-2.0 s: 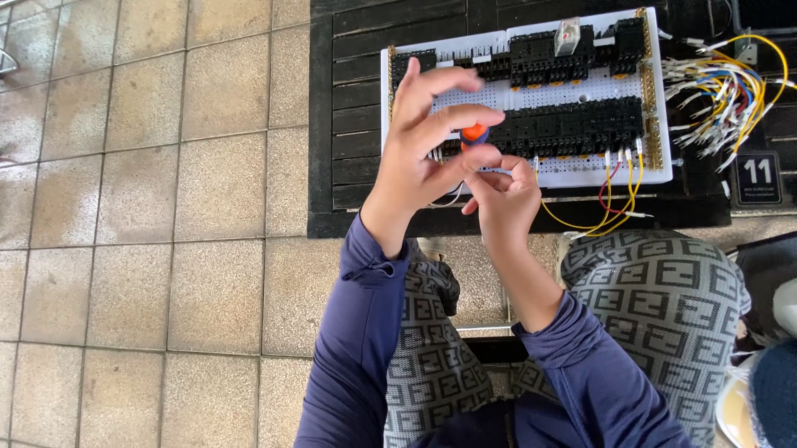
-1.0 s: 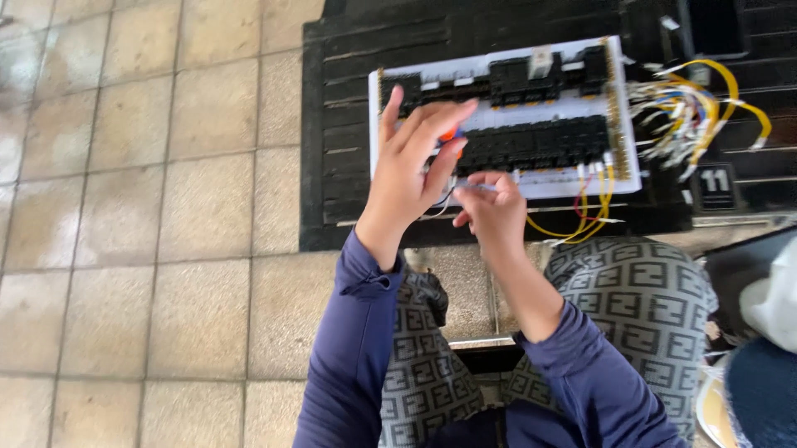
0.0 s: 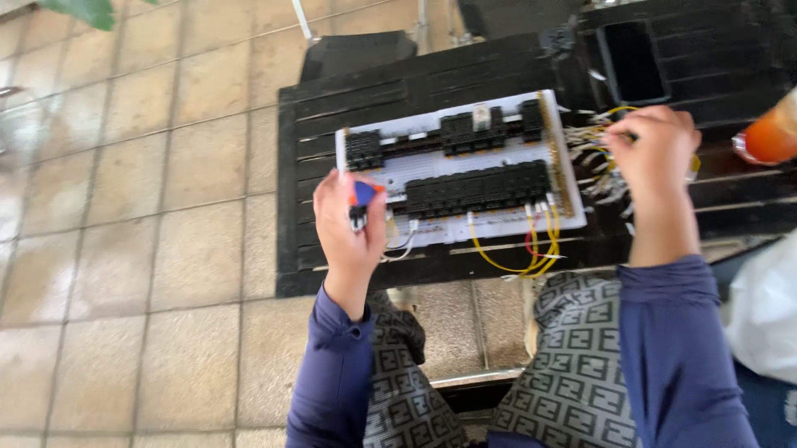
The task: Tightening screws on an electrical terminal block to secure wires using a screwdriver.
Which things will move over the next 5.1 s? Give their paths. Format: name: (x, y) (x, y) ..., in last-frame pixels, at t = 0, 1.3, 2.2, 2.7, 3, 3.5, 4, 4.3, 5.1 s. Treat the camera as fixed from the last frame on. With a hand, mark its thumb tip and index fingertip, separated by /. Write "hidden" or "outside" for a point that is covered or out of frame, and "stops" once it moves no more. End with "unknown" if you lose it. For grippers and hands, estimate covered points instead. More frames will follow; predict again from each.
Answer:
blue and orange screwdriver: (362, 195) (325, 189) (314, 186) (330, 191) (327, 189) (337, 184) (335, 184) (338, 186) (339, 179)
left hand: (377, 195)/(346, 174) (341, 189)/(318, 162) (333, 187)/(307, 157) (348, 184)/(328, 161) (339, 189)/(323, 160) (354, 187)/(327, 158) (346, 186)/(331, 160) (361, 185)/(339, 159) (348, 186)/(337, 159)
right hand: (607, 134)/(613, 127) (600, 156)/(590, 161) (377, 232)/(375, 233) (371, 235)/(368, 237) (373, 235)/(372, 242) (375, 237)/(374, 248) (377, 232)/(377, 247) (370, 233)/(374, 248) (377, 228)/(379, 233)

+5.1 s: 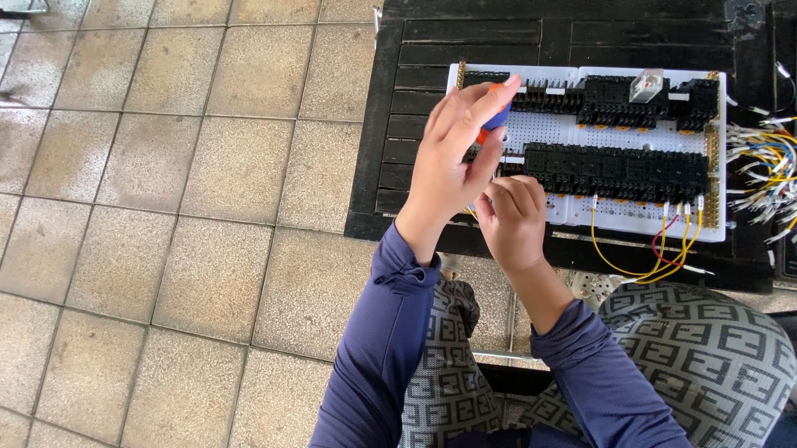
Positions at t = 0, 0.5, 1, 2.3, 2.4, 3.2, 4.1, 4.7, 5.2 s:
left hand: (494, 128)/(512, 89) (507, 123)/(513, 97) (498, 126)/(510, 83) (490, 118)/(502, 74) (514, 126)/(511, 80) (513, 123)/(516, 87) (502, 114)/(512, 88) stops
right hand: (483, 186)/(487, 192) (480, 187)/(481, 188) (485, 188)/(485, 200) (491, 189)/(490, 210) stops

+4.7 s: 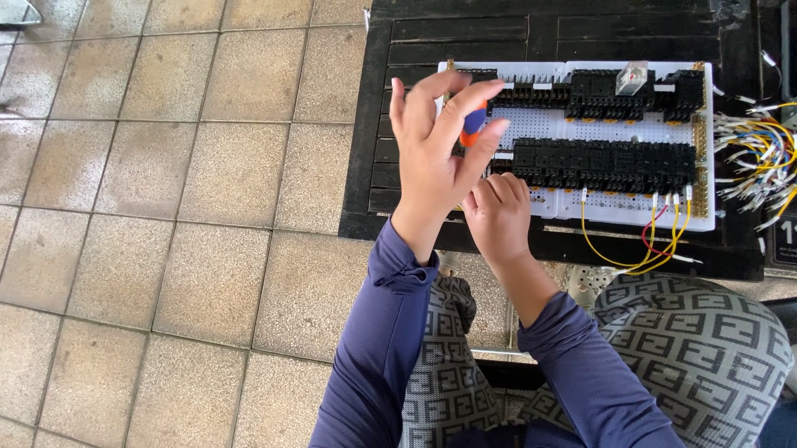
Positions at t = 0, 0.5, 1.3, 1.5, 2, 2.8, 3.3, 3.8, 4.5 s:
blue and orange screwdriver: (473, 121) (478, 118) (471, 120) (474, 109) (474, 105) (493, 119) (531, 142) (537, 144) (541, 143)
white wire with ferrule ends: hidden hidden hidden hidden (481, 203) (500, 205) (508, 215) (509, 214) (516, 213)
left hand: (491, 115)/(496, 86) (487, 113)/(497, 82) (496, 125)/(490, 90) (478, 113)/(493, 86) (492, 114)/(497, 80) (502, 121)/(508, 83) (547, 150)/(548, 113) (550, 150)/(557, 119) (556, 152)/(564, 119)
right hand: (482, 184)/(481, 203) (482, 184)/(482, 204) (473, 181)/(472, 185) (472, 180)/(471, 185) (488, 204)/(490, 203) (542, 202)/(546, 193) (532, 198)/(534, 191) (530, 195)/(529, 193) (533, 195)/(540, 188)

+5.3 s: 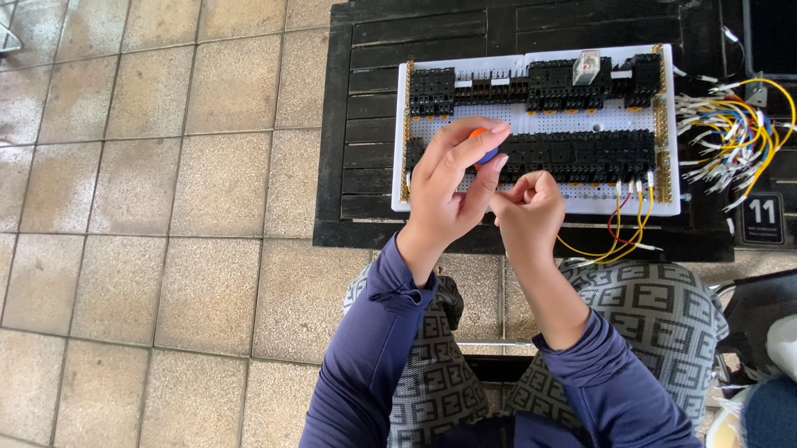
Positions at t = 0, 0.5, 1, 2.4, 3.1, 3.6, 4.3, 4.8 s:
blue and orange screwdriver: (484, 149) (468, 145) (471, 146) (474, 145) (474, 143) (476, 137) (477, 155) (484, 143)
left hand: (500, 156)/(504, 128) (485, 152)/(482, 122) (489, 151)/(486, 121) (492, 149)/(490, 120) (490, 146)/(486, 115) (490, 145)/(486, 106) (488, 156)/(486, 128) (485, 145)/(482, 115)

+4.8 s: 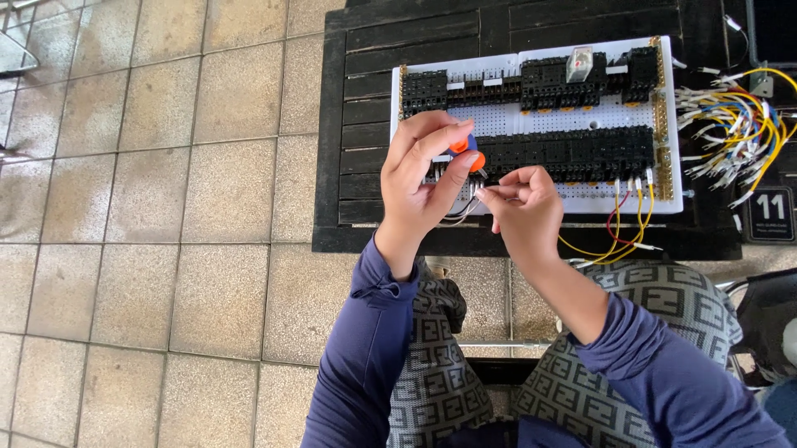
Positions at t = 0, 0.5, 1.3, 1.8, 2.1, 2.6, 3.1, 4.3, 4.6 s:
blue and orange screwdriver: (468, 151) (466, 152) (485, 154) (484, 155) (482, 156) (487, 158) (488, 158) (470, 154) (415, 148)
white wire with ferrule ends: (457, 215) (455, 216) (459, 215) (457, 215) (458, 215) hidden hidden (437, 210) (437, 210)
left hand: (471, 152)/(465, 122) (470, 153)/(467, 126) (491, 155)/(502, 125) (476, 152)/(500, 124) (499, 160)/(502, 134) (486, 159)/(505, 125) (505, 169)/(509, 124) (459, 170)/(444, 133) (377, 159)/(340, 122)
right hand: (483, 191)/(501, 186) (484, 189)/(503, 185) (483, 191)/(501, 187) (482, 192)/(501, 185) (482, 191)/(502, 186) (483, 191)/(501, 186) (488, 192)/(502, 183) (690, 146)/(704, 125) (722, 158)/(730, 138)

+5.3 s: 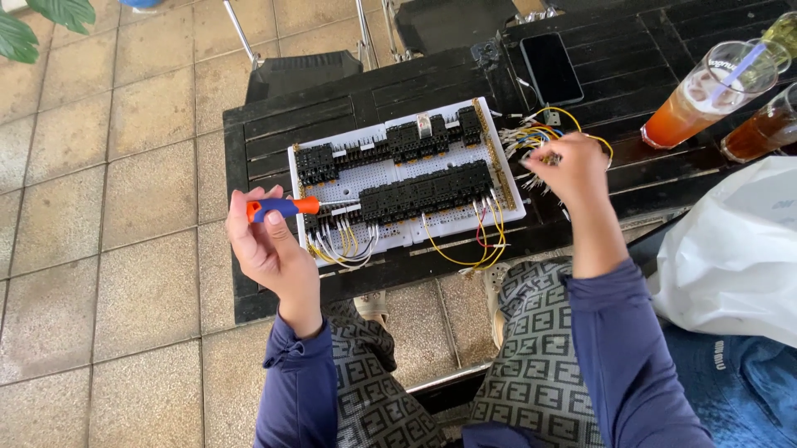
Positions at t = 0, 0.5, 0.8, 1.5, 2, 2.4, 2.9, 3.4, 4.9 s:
blue and orange screwdriver: (291, 207) (286, 206) (275, 205) (265, 210) (268, 214) (271, 215) (279, 215) (284, 211) (285, 212)
yellow wire with ferrule ends: (572, 116) (572, 121) (620, 101) (382, 247) (381, 249) (385, 247) (386, 249) (381, 252) (378, 251)
left hand: (268, 216)/(233, 193) (264, 216)/(228, 193) (258, 212)/(223, 193) (263, 209)/(228, 183) (274, 214)/(253, 180) (275, 217)/(267, 187) (298, 200)/(278, 184) (298, 201)/(276, 174) (305, 198)/(287, 182)
right hand: (533, 154)/(537, 152) (550, 114)/(552, 111) (608, 90)/(612, 89) (346, 253)/(351, 255) (340, 247)/(342, 245) (348, 245)/(350, 246) (350, 244)/(351, 250) (346, 245)/(349, 256) (344, 243)/(345, 249)

